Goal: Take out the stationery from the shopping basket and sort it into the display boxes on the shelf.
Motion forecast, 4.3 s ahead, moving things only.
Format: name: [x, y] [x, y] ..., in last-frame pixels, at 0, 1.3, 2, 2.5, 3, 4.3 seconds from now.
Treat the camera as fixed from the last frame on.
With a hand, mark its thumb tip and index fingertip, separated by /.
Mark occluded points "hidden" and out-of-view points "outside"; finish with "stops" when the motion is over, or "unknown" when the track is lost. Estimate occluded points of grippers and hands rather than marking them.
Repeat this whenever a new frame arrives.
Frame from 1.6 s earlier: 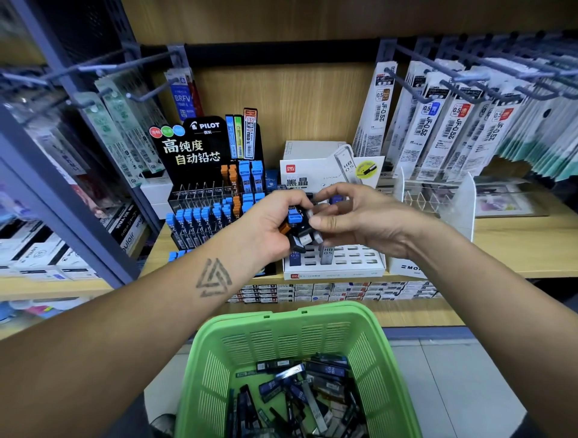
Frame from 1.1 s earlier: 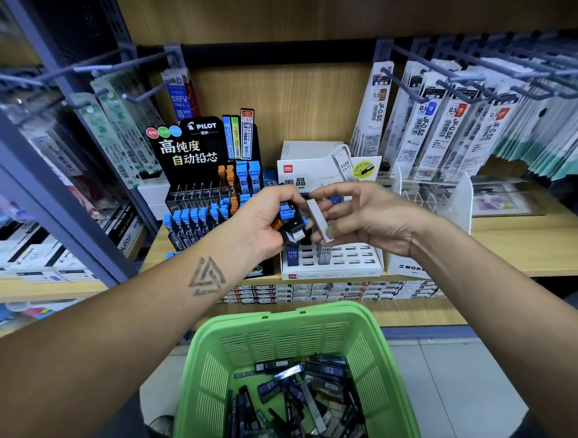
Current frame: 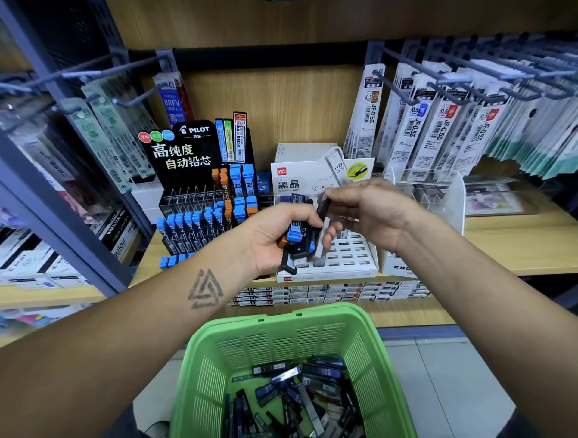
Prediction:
bunch of assorted pencil lead cases: [296, 242] [280, 231] [278, 225] [265, 223] [274, 220] [273, 205]
black HB lead case: [321, 215] [333, 199] [341, 194] [294, 230] [294, 235] [294, 235]
left hand: [321, 232]/[338, 225] [306, 213]/[303, 211] [296, 185]/[290, 199] [280, 192]/[281, 205] [281, 186]/[287, 201] [266, 174]/[274, 183]
right hand: [325, 196]/[325, 197] [348, 189]/[338, 174] [343, 175]/[340, 160] [300, 225]/[295, 215] [296, 206]/[293, 212] [279, 216]/[288, 221]

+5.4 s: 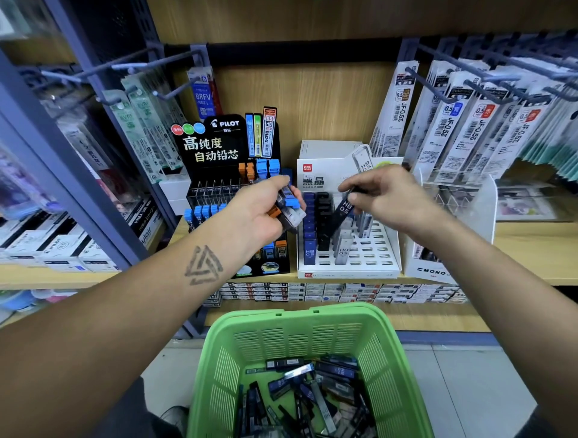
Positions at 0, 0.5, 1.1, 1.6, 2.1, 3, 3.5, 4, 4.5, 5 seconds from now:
bunch of assorted pencil lead cases: [288, 207] [294, 212] [288, 199] [282, 198] [266, 187] [291, 218] [291, 214] [304, 212] [305, 214] [317, 211]
black HB lead case: [340, 214] [324, 235] hidden hidden [324, 233] hidden hidden hidden hidden hidden
black HB lead case: hidden hidden [293, 213] [289, 213] [300, 199] [325, 243] [326, 252] stops
wide lead case with blue cap: hidden hidden hidden hidden hidden hidden [297, 212] [315, 214] [317, 214] [328, 193]
left hand: [292, 182]/[293, 184] [301, 189]/[302, 188] [285, 178]/[288, 180] [276, 178]/[282, 178] [260, 173]/[266, 170] [305, 195]/[308, 194] [298, 184]/[302, 188] [321, 197]/[329, 195] [323, 194]/[318, 170] [339, 205]/[341, 193]
right hand: [351, 199]/[341, 191] [327, 231]/[330, 220] [306, 224]/[303, 212] [295, 225]/[295, 208] [329, 196]/[334, 195] [327, 232]/[321, 221] [309, 243]/[310, 213] [303, 237]/[324, 207] [316, 234]/[320, 197] [333, 218]/[331, 196]

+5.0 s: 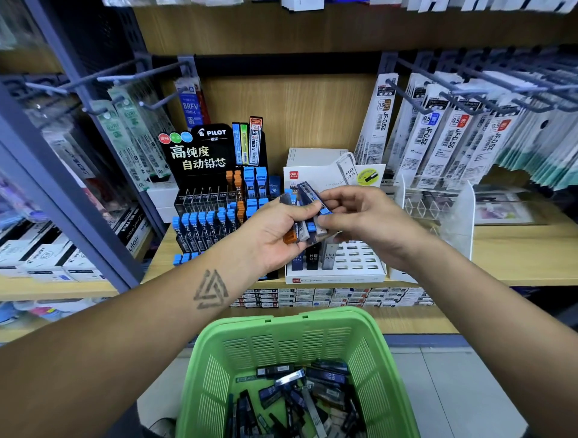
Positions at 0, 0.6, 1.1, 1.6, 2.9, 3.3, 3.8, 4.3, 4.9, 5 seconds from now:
bunch of assorted pencil lead cases: [303, 217] [257, 220] [222, 221] [220, 220] [342, 224] [378, 240] [389, 254] [386, 258] [389, 255] [389, 253]
wide lead case with blue cap: [313, 200] [318, 192] [260, 251] hidden hidden hidden hidden hidden hidden hidden
clear gray lead case: hidden hidden hidden [231, 213] [378, 203] [447, 233] [448, 256] hidden hidden hidden
lead case with orange cap: hidden hidden hidden [205, 233] [328, 235] [364, 249] [375, 262] stops
left hand: [324, 212]/[327, 199] [269, 212]/[270, 201] [230, 216]/[239, 204] [232, 216]/[250, 208] [366, 222]/[383, 219] [400, 239]/[408, 237] [412, 254]/[422, 254] [408, 262]/[420, 256] [409, 268]/[427, 255] [410, 269]/[425, 256]
right hand: [318, 223]/[316, 203] [333, 193]/[323, 188] [264, 240]/[259, 232] [254, 246]/[256, 245] [394, 205]/[378, 196] [454, 220]/[453, 215] [455, 251]/[453, 248] [438, 239]/[433, 238] [406, 242]/[400, 231] [404, 242]/[397, 229]

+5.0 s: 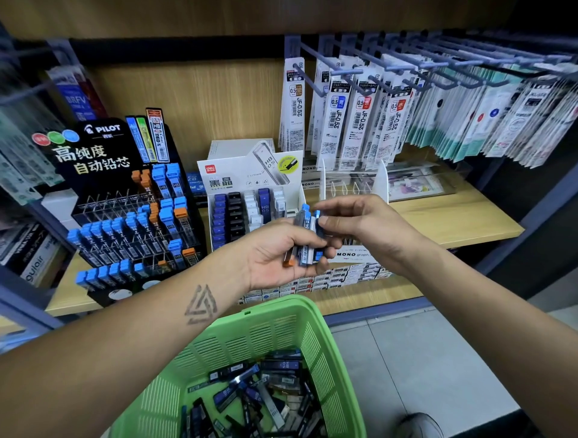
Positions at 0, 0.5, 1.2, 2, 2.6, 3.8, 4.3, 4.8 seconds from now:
bunch of assorted pencil lead cases: [304, 238] [305, 237] [296, 232] [305, 244] [305, 241] [259, 215] [142, 201] [94, 224]
clear gray lead case: hidden [322, 226] [328, 233] [374, 230] [372, 233] hidden [366, 234] [366, 234]
lead case with orange cap: [290, 252] [290, 252] [286, 253] [293, 260] hidden [280, 226] [199, 230] [178, 246]
left hand: [326, 250]/[336, 236] [329, 248]/[336, 238] [323, 232]/[323, 233] [329, 242]/[336, 247] [333, 255]/[331, 249] [277, 220]/[287, 216] [159, 192]/[159, 197] [111, 218]/[117, 222]
right hand: [320, 225]/[314, 213] [326, 228]/[323, 216] [331, 239]/[328, 229] [373, 227]/[373, 218] [375, 230]/[368, 232] [291, 224]/[283, 215] [200, 226]/[189, 207] [178, 237]/[173, 229]

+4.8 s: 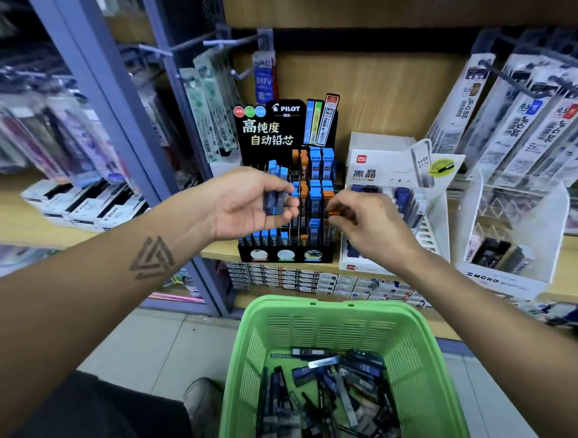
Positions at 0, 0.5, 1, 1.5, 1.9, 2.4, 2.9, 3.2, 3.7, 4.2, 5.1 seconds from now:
bunch of assorted pencil lead cases: [275, 191] [273, 198] [282, 213] [231, 195] [233, 192] [239, 207] [257, 215] [255, 206] [246, 199] [250, 207] hidden
lead case with orange cap: [332, 226] [326, 236] stops
slim lead tube with blue cap: hidden hidden [289, 208] [283, 207] [277, 232] [283, 238] stops
slim lead tube with blue cap: hidden hidden hidden hidden hidden hidden [278, 217] [276, 216] [296, 223] [288, 235] hidden
slim lead tube with blue cap: hidden hidden hidden hidden hidden hidden hidden hidden hidden [250, 209] [271, 194]
left hand: [288, 189]/[293, 193] [285, 201]/[294, 202] [291, 221]/[299, 224] [247, 199]/[250, 201] [248, 197]/[252, 199] [247, 218]/[262, 214] [266, 229]/[274, 227] [268, 214]/[276, 215] [261, 207]/[271, 214] [262, 214]/[274, 218] [261, 209]/[277, 212]
right hand: [329, 218]/[326, 210] [323, 227]/[321, 227] [302, 207]/[295, 188] [300, 195]/[304, 189] [279, 218]/[278, 216] [298, 200]/[281, 196] [283, 203]/[284, 192] [284, 219]/[276, 212] [294, 215]/[290, 207] [288, 236]/[286, 227] [296, 185]/[294, 173]

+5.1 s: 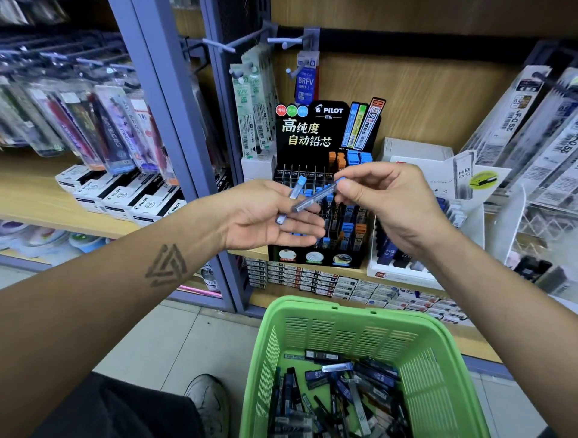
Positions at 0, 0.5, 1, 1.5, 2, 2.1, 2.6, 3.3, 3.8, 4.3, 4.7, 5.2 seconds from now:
slim lead tube with blue cap: [318, 196] [326, 235] [325, 240] hidden hidden hidden hidden hidden hidden hidden hidden hidden
slim lead tube with blue cap: [291, 200] [293, 202] [295, 213] [330, 199] [328, 227] [328, 228] [326, 238] hidden hidden hidden hidden hidden
left hand: [302, 210]/[316, 214] [296, 201]/[305, 205] [302, 210]/[313, 215] [298, 203]/[309, 210] [293, 243]/[321, 226] [292, 244]/[321, 227] [292, 241]/[322, 221] [294, 247]/[333, 228] [294, 243]/[331, 223] [323, 303]/[337, 306] [325, 385]/[329, 375] [318, 395]/[324, 355]
right hand: [341, 189]/[339, 177] [323, 226]/[323, 222] [338, 208]/[320, 197] [345, 190]/[343, 177] [328, 216]/[326, 212] [328, 217]/[327, 215] [351, 218]/[332, 217] [327, 233]/[331, 231] [339, 223]/[338, 225] [378, 305]/[375, 311] [389, 396]/[384, 389] [381, 407]/[385, 362]

